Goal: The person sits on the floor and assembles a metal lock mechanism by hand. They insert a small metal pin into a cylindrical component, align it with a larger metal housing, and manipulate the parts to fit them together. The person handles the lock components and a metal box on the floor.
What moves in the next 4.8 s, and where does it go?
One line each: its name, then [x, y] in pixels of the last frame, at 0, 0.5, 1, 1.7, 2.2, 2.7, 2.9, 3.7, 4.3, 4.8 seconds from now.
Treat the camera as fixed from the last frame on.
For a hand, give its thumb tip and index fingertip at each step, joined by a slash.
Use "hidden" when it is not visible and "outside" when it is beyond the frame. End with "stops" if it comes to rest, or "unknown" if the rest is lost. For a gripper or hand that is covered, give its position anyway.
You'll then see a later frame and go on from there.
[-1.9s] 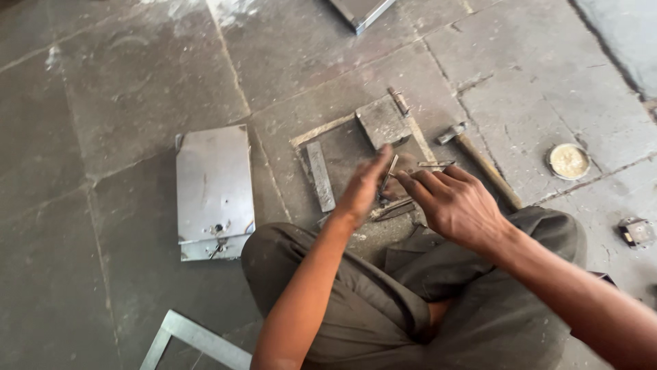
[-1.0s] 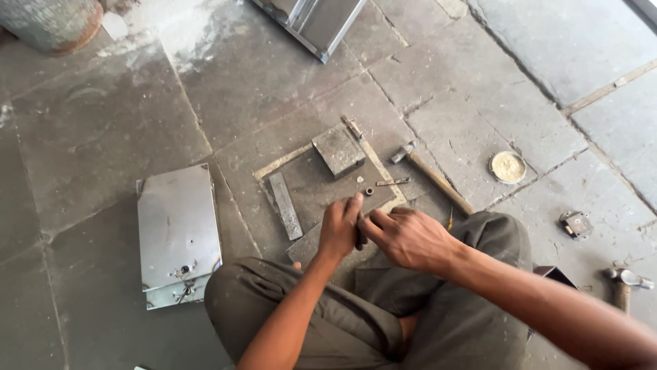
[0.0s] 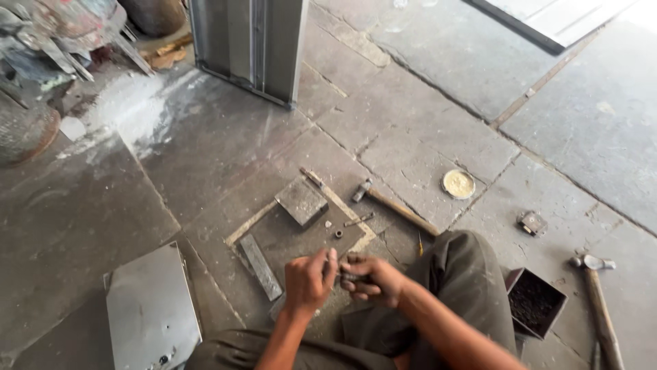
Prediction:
T-handle tap wrench: [354, 276] [339, 267] [367, 278] [359, 276] [337, 258] [339, 250] [332, 251] [335, 253] [323, 257] [314, 251]
small flat metal strip with holes: [335, 271] [324, 268] [346, 268] [341, 265] [322, 260] [325, 255] [318, 251] [319, 251] [313, 259] [295, 253]
left hand: [328, 246]/[324, 259] [324, 241]/[331, 262] [343, 247]/[338, 255] [339, 247]/[337, 254] [325, 237]/[326, 253] [321, 233]/[326, 255] [314, 225]/[317, 245] [321, 238]/[317, 250] [302, 228]/[306, 250] [290, 228]/[303, 253]
right hand: [340, 263]/[337, 256] [338, 287]/[329, 264] [348, 258]/[346, 251] [334, 259]/[334, 252] [327, 266]/[326, 251] [338, 269]/[332, 244] [329, 248]/[331, 250] [318, 259]/[321, 258] [319, 269]/[317, 244] [338, 270]/[324, 238]

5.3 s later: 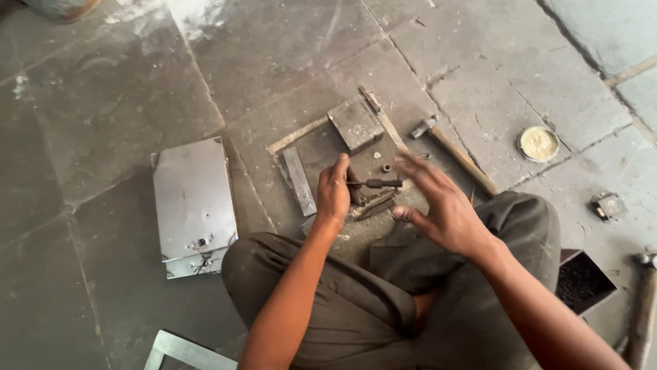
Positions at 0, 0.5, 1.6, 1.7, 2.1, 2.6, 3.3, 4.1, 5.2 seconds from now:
T-handle tap wrench: [380, 183] [390, 194] [406, 201] [409, 204] [407, 204] [411, 215] [401, 200] [400, 171] [397, 165]
small flat metal strip with holes: [347, 183] [359, 191] [376, 196] [376, 196] [380, 194] [393, 203] [373, 190] [370, 164] [367, 161]
left hand: [346, 151]/[353, 180] [360, 158]/[366, 189] [362, 171]/[378, 196] [356, 170]/[375, 194] [376, 170]/[375, 196] [395, 185]/[382, 200] [375, 168]/[373, 192] [364, 146]/[368, 172] [365, 132]/[368, 162]
right hand: [405, 201]/[405, 171] [411, 210]/[414, 188] [422, 195]/[407, 184] [425, 189]/[411, 186] [417, 191]/[407, 186] [422, 190]/[408, 189] [418, 212]/[411, 200] [427, 176]/[415, 171] [423, 186]/[425, 178]

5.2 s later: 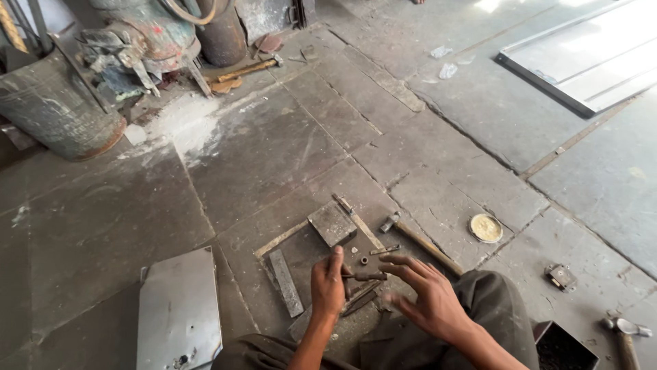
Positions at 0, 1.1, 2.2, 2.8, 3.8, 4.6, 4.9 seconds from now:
T-handle tap wrench: [369, 276] [366, 306] [378, 312] [377, 329] [386, 322] [384, 320] [381, 319]
small flat metal strip with holes: [343, 275] [338, 297] [354, 305] [357, 315] [372, 306] stops
left hand: [338, 250]/[344, 277] [334, 274]/[345, 298] [354, 281]/[354, 311] [366, 293]/[355, 315] [384, 306]/[367, 300] stops
right hand: [393, 294]/[396, 285] [375, 295]/[368, 312] [390, 322]/[371, 305] [391, 338]/[370, 319] [374, 330]/[381, 314] [376, 330]/[380, 313] [378, 335]/[381, 311]

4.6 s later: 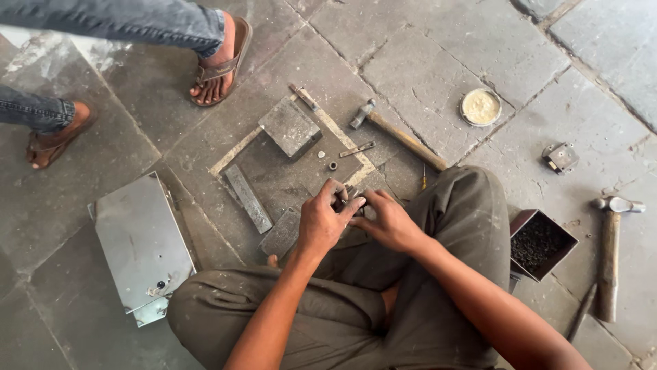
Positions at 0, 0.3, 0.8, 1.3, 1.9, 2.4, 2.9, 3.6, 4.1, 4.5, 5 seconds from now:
T-handle tap wrench: [365, 211] [362, 209] [367, 207] [365, 207] [369, 208] [376, 205] [374, 200] [366, 198] [372, 195] [377, 191] [338, 206]
small flat metal strip with holes: [349, 198] [346, 202] [348, 203] [350, 200] [354, 201] [365, 198] [364, 193] [339, 189] hidden hidden hidden
small flat metal strip with holes: [356, 149] [356, 149] [356, 149] [356, 149] [356, 149] [356, 149] [356, 149] [356, 149] [317, 173] [279, 196] [272, 211]
left hand: [363, 200]/[343, 199] [364, 201]/[344, 198] [364, 203]/[342, 197] [364, 203]/[343, 197] [365, 206]/[349, 194] [362, 204]/[354, 188] [360, 204]/[353, 187] [331, 181]/[327, 177] [349, 136]/[346, 133] [279, 163]/[304, 174] [267, 171]/[293, 180]
right hand: [355, 222]/[361, 203] [358, 226]/[363, 200] [356, 223]/[364, 203] [356, 221]/[357, 204] [361, 218]/[360, 201] [366, 205]/[368, 202] [366, 207]/[366, 198] [383, 204]/[364, 189] [370, 204]/[369, 195] [379, 177]/[360, 176] [336, 212]/[330, 196]

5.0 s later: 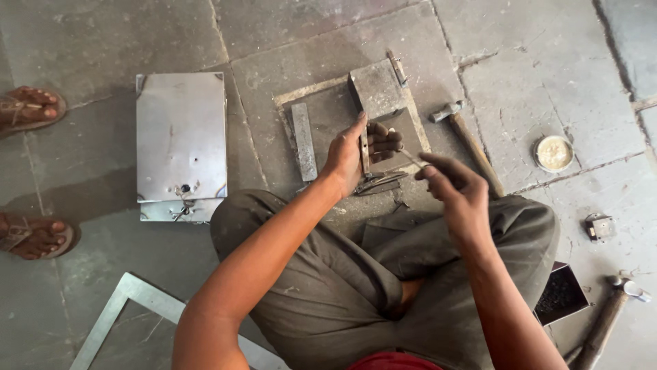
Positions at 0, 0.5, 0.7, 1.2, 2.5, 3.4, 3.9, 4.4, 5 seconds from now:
T-handle tap wrench: [427, 169] [401, 162] [411, 166] [407, 172] [410, 167] [405, 174] [400, 160] [411, 169] [421, 167]
small flat metal strip with holes: [364, 150] [381, 151] [394, 153] [393, 138] [400, 160] [397, 156] [384, 155] [382, 161] [388, 150]
left hand: [362, 112]/[383, 131] [378, 122]/[400, 148] [386, 133]/[409, 151] [404, 133]/[420, 148] [397, 124]/[388, 160] [407, 137]/[387, 149] [388, 122]/[379, 155] [389, 130]/[380, 163] [401, 142]/[386, 142]
right hand: [426, 173]/[420, 158] [392, 176]/[384, 158] [397, 168]/[391, 151] [398, 182]/[395, 166] [406, 185]/[407, 172] [411, 152]/[402, 156] [398, 192]/[393, 152] [406, 193]/[415, 145] [424, 156]/[421, 167]

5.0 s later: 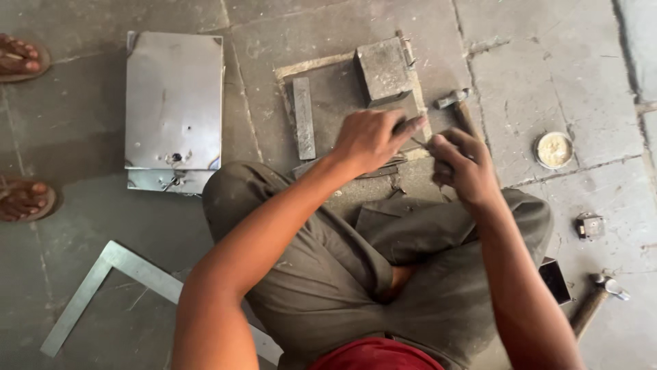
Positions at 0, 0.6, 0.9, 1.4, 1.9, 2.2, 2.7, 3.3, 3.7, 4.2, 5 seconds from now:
T-handle tap wrench: [437, 151] [476, 194] [452, 183] [422, 175] [434, 165] [432, 161] [430, 142] [443, 148] [426, 163] [429, 164] [434, 167]
small flat metal strip with holes: [407, 131] [406, 148] [406, 157] [392, 165] [398, 153] [411, 153] [384, 138] [396, 141] [414, 141] [406, 156] [414, 146]
left hand: [422, 123]/[404, 122] [293, 119]/[288, 98] [422, 147]/[407, 153] [401, 137]/[391, 165] [417, 115]/[400, 137] [424, 120]/[410, 149] [396, 102]/[390, 131] [408, 104]/[395, 133] [428, 126]/[408, 142] [415, 116]/[406, 147] [434, 127]/[409, 145]
right hand: [441, 140]/[437, 151] [477, 182]/[465, 189] [453, 178]/[446, 170] [424, 193]/[420, 175] [442, 164]/[441, 151] [426, 187]/[432, 164] [437, 170]/[444, 138] [449, 162]/[456, 127] [428, 161]/[414, 142] [431, 182]/[433, 159] [454, 159]/[438, 144]

